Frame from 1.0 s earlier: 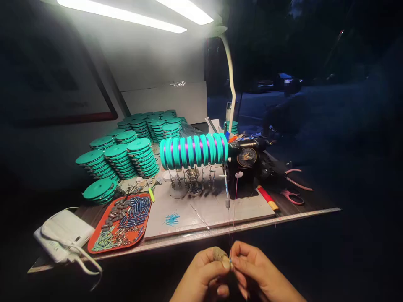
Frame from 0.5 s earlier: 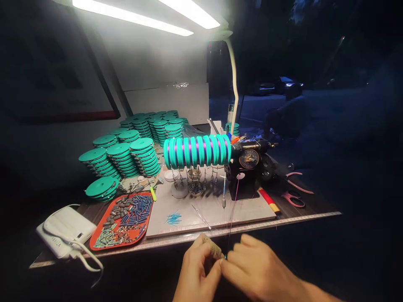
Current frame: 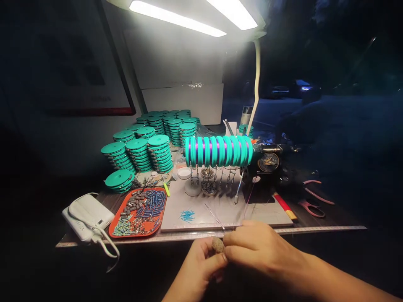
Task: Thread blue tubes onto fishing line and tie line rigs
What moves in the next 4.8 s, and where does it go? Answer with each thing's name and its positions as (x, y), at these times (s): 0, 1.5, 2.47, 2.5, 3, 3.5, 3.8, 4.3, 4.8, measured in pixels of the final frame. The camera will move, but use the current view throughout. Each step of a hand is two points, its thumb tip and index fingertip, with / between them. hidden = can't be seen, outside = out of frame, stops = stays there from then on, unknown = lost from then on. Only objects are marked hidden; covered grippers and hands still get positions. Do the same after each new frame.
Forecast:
pink fishing line with blue tubes: (242, 216) (239, 243) (242, 244) (242, 244) (245, 246) (248, 243) (246, 243) (246, 240) (247, 218)
left hand: (234, 254)/(228, 264) (241, 256)/(237, 259) (243, 259)/(242, 264) (243, 259)/(242, 265) (248, 262)/(247, 268) (252, 261)/(240, 264) (250, 258)/(239, 261) (248, 257)/(238, 265) (242, 253)/(235, 264)
right hand: (230, 261)/(233, 266) (253, 273)/(244, 276) (255, 287)/(244, 285) (254, 285)/(243, 285) (267, 280)/(262, 287) (248, 255)/(244, 254) (251, 257)/(245, 252) (243, 250)/(243, 261) (239, 255)/(238, 262)

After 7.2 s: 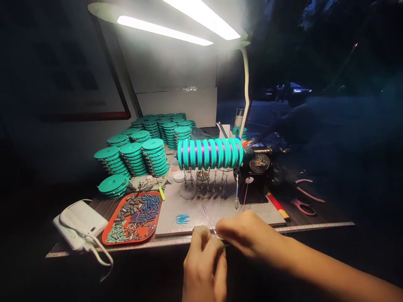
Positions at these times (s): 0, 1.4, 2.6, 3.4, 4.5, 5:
pink fishing line with blue tubes: (242, 208) (235, 242) (213, 236) (214, 240) (217, 244) (217, 242)
left hand: (220, 249)/(228, 255) (227, 263)/(233, 270) (203, 255)/(216, 245) (216, 249)/(211, 251) (215, 258)/(228, 250) (216, 249)/(212, 252)
right hand: (222, 237)/(226, 247) (235, 287)/(236, 300) (192, 228)/(196, 233) (221, 271)/(213, 268) (192, 233)/(196, 238) (220, 270)/(214, 267)

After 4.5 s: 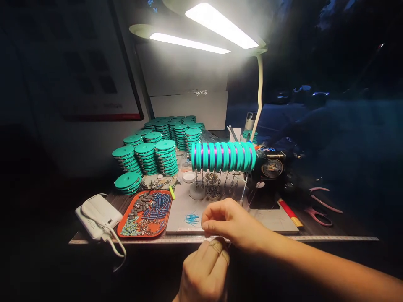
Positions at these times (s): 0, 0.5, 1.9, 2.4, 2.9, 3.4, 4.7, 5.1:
pink fishing line with blue tubes: (229, 243) (228, 242) (217, 229) (224, 239) (217, 229) (222, 237) (223, 241) (238, 245)
left hand: (226, 257)/(238, 251) (228, 248)/(222, 251) (217, 257)/(229, 250) (223, 245)/(218, 246) (217, 250)/(226, 250) (221, 244)/(218, 248) (225, 250)/(225, 259) (238, 257)/(235, 259)
right hand: (205, 230)/(208, 235) (231, 268)/(225, 266) (217, 249)/(219, 259) (229, 259)/(221, 257) (215, 252)/(217, 265) (226, 253)/(219, 253) (215, 231)/(212, 235) (242, 275)/(232, 273)

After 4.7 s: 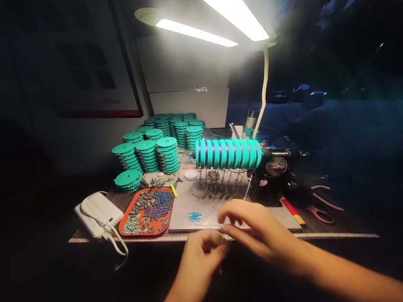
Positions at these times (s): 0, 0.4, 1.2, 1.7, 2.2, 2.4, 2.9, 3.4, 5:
pink fishing line with blue tubes: (229, 238) (244, 242) (248, 244) (242, 240) (248, 237) (249, 237) (246, 241) (227, 237) (250, 243)
left hand: (231, 247)/(231, 256) (245, 255)/(241, 256) (245, 260)/(242, 268) (237, 257)/(238, 268) (241, 256)/(243, 265) (243, 257)/(244, 264) (242, 255)/(244, 264) (222, 249)/(231, 248) (244, 261)/(246, 268)
right hand: (222, 228)/(218, 232) (250, 273)/(238, 270) (257, 283)/(260, 296) (246, 275)/(242, 286) (241, 251)/(244, 256) (242, 257)/(246, 258) (247, 271)/(249, 277) (219, 235)/(224, 240) (255, 275)/(258, 291)

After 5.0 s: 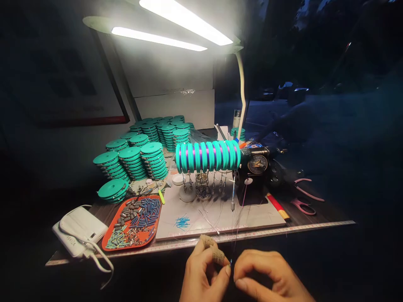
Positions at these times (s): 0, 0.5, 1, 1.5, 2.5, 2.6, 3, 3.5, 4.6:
pink fishing line with blue tubes: (234, 247) (236, 227) (236, 232) (234, 249) (238, 249) stops
left hand: (229, 267)/(231, 274) (226, 259)/(226, 268) (226, 257)/(222, 265) (230, 263)/(227, 273) (236, 269)/(233, 277) (239, 279)/(235, 276) (240, 274)/(237, 277) stops
right hand: (237, 282)/(241, 298) (233, 262)/(233, 269) (231, 254)/(229, 263) (243, 272)/(235, 270) (245, 266)/(244, 275) (249, 264)/(244, 272) (253, 263)/(242, 270) (255, 263)/(243, 268) (249, 261)/(241, 269)

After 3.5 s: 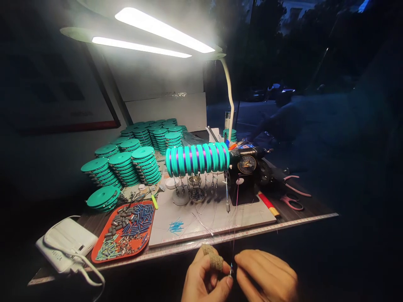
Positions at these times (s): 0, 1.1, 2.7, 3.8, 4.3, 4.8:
pink fishing line with blue tubes: (233, 251) (233, 249) (230, 238) (227, 250) stops
left hand: (234, 280)/(231, 280) (233, 277)/(231, 277) (226, 289)/(224, 275) (228, 277)/(224, 272) (222, 275)/(224, 270) (220, 278)/(225, 271)
right hand: (246, 263)/(235, 269) (240, 262)/(233, 270) (224, 267)/(221, 275) unknown

